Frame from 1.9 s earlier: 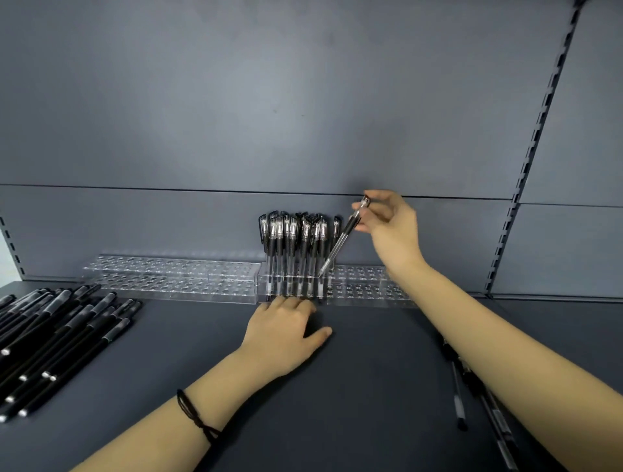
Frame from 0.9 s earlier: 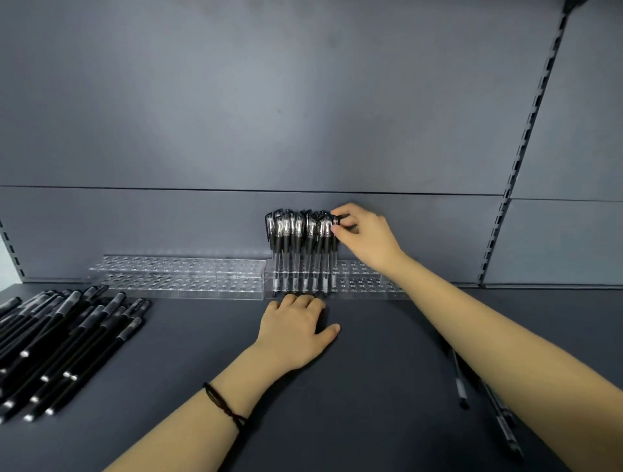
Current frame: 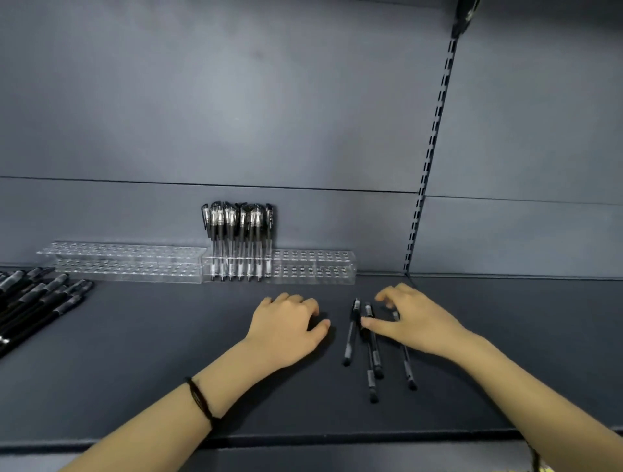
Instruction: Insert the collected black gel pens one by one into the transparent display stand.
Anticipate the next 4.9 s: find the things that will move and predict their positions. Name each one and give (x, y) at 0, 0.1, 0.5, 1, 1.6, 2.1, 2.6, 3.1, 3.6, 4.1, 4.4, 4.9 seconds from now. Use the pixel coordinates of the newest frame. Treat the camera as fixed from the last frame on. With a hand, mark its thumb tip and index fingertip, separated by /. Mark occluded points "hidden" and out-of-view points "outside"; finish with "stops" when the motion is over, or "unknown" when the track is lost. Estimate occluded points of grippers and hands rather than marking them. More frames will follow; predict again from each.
clear gel pen with black grip: (405, 352) (405, 352) (411, 347) (422, 344) (432, 329) (421, 320) (411, 312) (402, 305) (358, 286) (277, 278) (280, 233) (278, 218)
clear gel pen with black grip: (351, 333) (351, 333) (384, 335) (395, 332) (414, 316) (401, 285) (396, 278) (385, 271) (341, 282) (259, 261) (226, 259) (230, 259)
clear gel pen with black grip: (374, 342) (374, 342) (392, 330) (396, 322) (424, 326) (406, 314) (379, 301) (370, 294) (328, 302) (257, 295) (238, 283) (250, 279)
clear gel pen with black grip: (370, 364) (370, 364) (383, 368) (409, 369) (443, 343) (406, 320) (381, 307) (374, 301) (343, 303) (258, 298) (240, 290) (240, 290)
left hand: (328, 317)/(315, 312) (350, 314)/(333, 314) (373, 311)/(372, 321) (362, 304)/(357, 302) (364, 296)/(358, 302) (380, 277)/(385, 288) (392, 285)/(394, 301) (383, 281)/(384, 293) (348, 283)/(355, 296) (277, 275)/(286, 281) (248, 269)/(254, 276) (252, 264)/(265, 268)
right hand: (361, 319)/(372, 296) (366, 330)/(376, 297) (387, 327)/(378, 285) (380, 334)/(385, 301) (395, 325)/(407, 311) (382, 285)/(376, 290) (384, 261)/(382, 279) (392, 302)/(385, 299) (354, 273)/(351, 269) (282, 257)/(300, 229) (288, 216)/(302, 196) (285, 207)/(297, 187)

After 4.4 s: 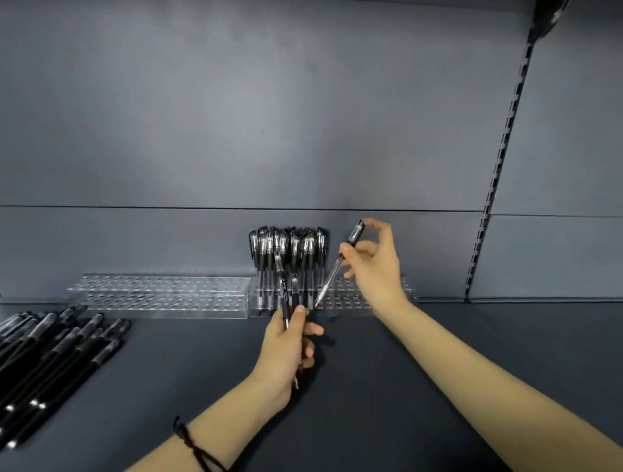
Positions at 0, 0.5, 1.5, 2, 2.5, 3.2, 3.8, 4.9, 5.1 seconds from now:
clear gel pen with black grip: (339, 265) (335, 246) hidden hidden hidden hidden hidden hidden hidden
clear gel pen with black grip: (284, 297) (292, 297) (355, 233) (338, 248) hidden hidden hidden hidden hidden
clear gel pen with black grip: (291, 321) (304, 316) (286, 293) (293, 295) (306, 292) (345, 245) hidden hidden hidden
clear gel pen with black grip: (296, 331) (298, 332) (290, 331) (291, 333) (298, 334) (293, 332) (303, 335) (336, 265) (333, 267)
left hand: (302, 305)/(309, 313) (307, 300)/(320, 304) (297, 294)/(315, 305) (295, 290)/(317, 310) (310, 294)/(328, 314) (289, 296)/(307, 305) (309, 309)/(313, 308) (331, 346)/(316, 324) (331, 346)/(315, 323)
right hand: (345, 244)/(361, 221) (338, 233)/(353, 211) (368, 203)/(377, 196) (342, 221)/(351, 214) (304, 252)/(306, 250) (350, 215)/(360, 207) (313, 250)/(316, 256) (343, 241)/(343, 229) (341, 241)/(338, 228)

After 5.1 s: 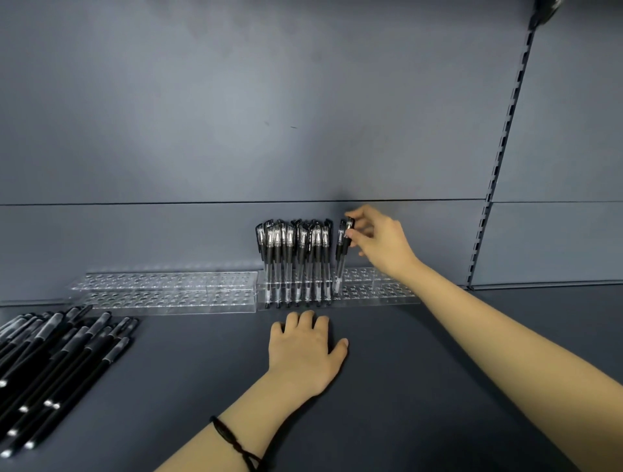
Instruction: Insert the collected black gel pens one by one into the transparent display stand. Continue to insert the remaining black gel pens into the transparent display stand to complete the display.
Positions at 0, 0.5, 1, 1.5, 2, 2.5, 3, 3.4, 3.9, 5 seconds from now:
bunch of black gel pens: hidden hidden hidden hidden (67, 385) (121, 370) (163, 348) (134, 327) (65, 335) (26, 350)
left hand: (345, 335)/(326, 314) (344, 335)/(325, 317) (325, 341)/(312, 335) (147, 423)/(153, 385) (13, 366)/(39, 339) (42, 343)/(61, 318) (112, 313)/(122, 312) (87, 294)/(87, 288) (88, 286)/(128, 291) (80, 299)/(91, 322)
right hand: (349, 230)/(346, 218) (338, 264)/(341, 221) (363, 349)/(359, 318) (204, 408)/(204, 355) (42, 367)/(118, 336) (81, 376)/(149, 328) (135, 358)/(159, 347) (112, 319)/(127, 327) (53, 327)/(38, 338) (93, 289)/(102, 286)

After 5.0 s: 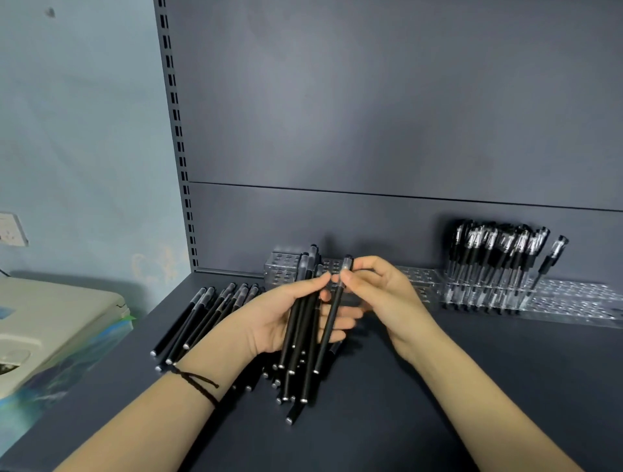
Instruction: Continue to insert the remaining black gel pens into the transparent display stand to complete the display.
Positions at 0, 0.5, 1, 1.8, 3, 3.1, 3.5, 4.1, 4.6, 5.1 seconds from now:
bunch of black gel pens: (304, 321) (271, 293) (272, 295) (285, 298) (303, 309) (300, 306) (321, 325) (295, 294) (306, 300) (370, 300)
left hand: (336, 280)/(340, 303) (288, 245)/(291, 259) (289, 248)/(288, 262) (308, 266)/(306, 270) (323, 279)/(337, 280) (317, 281)/(330, 277) (348, 295)/(368, 302) (313, 263)/(318, 267) (327, 271)/(330, 277) (404, 304)/(402, 289)
right hand: (340, 272)/(341, 270) (293, 339)/(325, 311) (339, 308)/(351, 287) (334, 342)/(361, 324) (329, 303)/(327, 321) (335, 295)/(326, 308) (355, 260)/(337, 260) (333, 283)/(343, 326) (326, 292)/(342, 341) (399, 184)/(359, 189)

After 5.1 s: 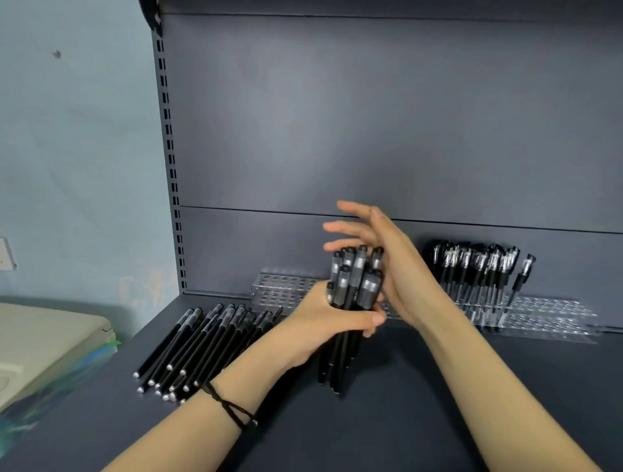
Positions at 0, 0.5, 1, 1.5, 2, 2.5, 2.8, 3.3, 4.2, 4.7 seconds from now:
bunch of black gel pens: (348, 316) (355, 323) (258, 287) (226, 280) (213, 280) (221, 281) (215, 282) (219, 284) (206, 285) (214, 286)
black gel pen: hidden hidden (283, 278) (283, 228) (272, 246) (265, 255) (261, 261) (261, 261) (261, 261) hidden
black gel pen: hidden hidden hidden hidden hidden (250, 270) (264, 240) (273, 242) (262, 267) hidden
black gel pen: hidden hidden hidden hidden hidden hidden hidden hidden (271, 239) (261, 267)
black gel pen: hidden hidden hidden hidden hidden hidden hidden hidden (213, 268) (234, 266)
left hand: (381, 320)/(379, 305) (383, 342)/(379, 335) (288, 284)/(296, 282) (252, 273)/(255, 265) (237, 266)/(244, 265) (249, 268)/(249, 259) (239, 264)/(239, 258) (241, 270)/(247, 268) (230, 268)/(234, 263) (240, 265)/(248, 265)
right hand: (370, 207)/(335, 211) (362, 237)/(331, 259) (300, 246)/(300, 243) (296, 207)/(303, 186) (275, 228)/(269, 209) (249, 233)/(247, 226) (278, 209)/(279, 196) (283, 214)/(284, 204) (277, 211)/(286, 193) (257, 246)/(261, 240)

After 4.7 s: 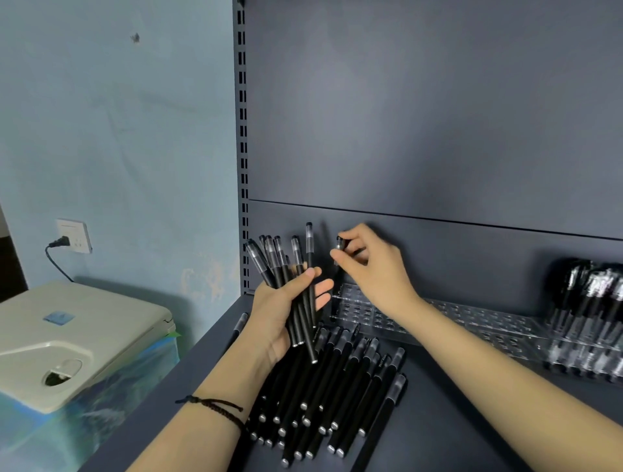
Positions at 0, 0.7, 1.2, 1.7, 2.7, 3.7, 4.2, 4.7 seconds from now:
bunch of black gel pens: (286, 294) (286, 294) (297, 293) (299, 296) (296, 302) (304, 300) (293, 301) (311, 296)
black gel pen: (311, 272) (375, 243) (363, 257) (351, 271) (355, 269) hidden hidden hidden
black gel pen: hidden (301, 282) (317, 278) (325, 276) (374, 241) hidden hidden hidden
black gel pen: hidden hidden hidden hidden hidden (340, 272) (368, 259) (352, 270)
left hand: (317, 271)/(324, 272) (312, 269)/(317, 264) (326, 272)/(325, 272) (330, 277)/(328, 266) (312, 267)/(321, 272) (332, 270)/(345, 274) (303, 261)/(314, 273) (338, 274)/(345, 278)
right hand: (335, 249)/(338, 242) (392, 206)/(401, 198) (371, 222)/(376, 218) (358, 233)/(354, 239) (390, 209)/(399, 193) (364, 220)/(362, 212) (392, 215)/(389, 207) (355, 234)/(349, 233)

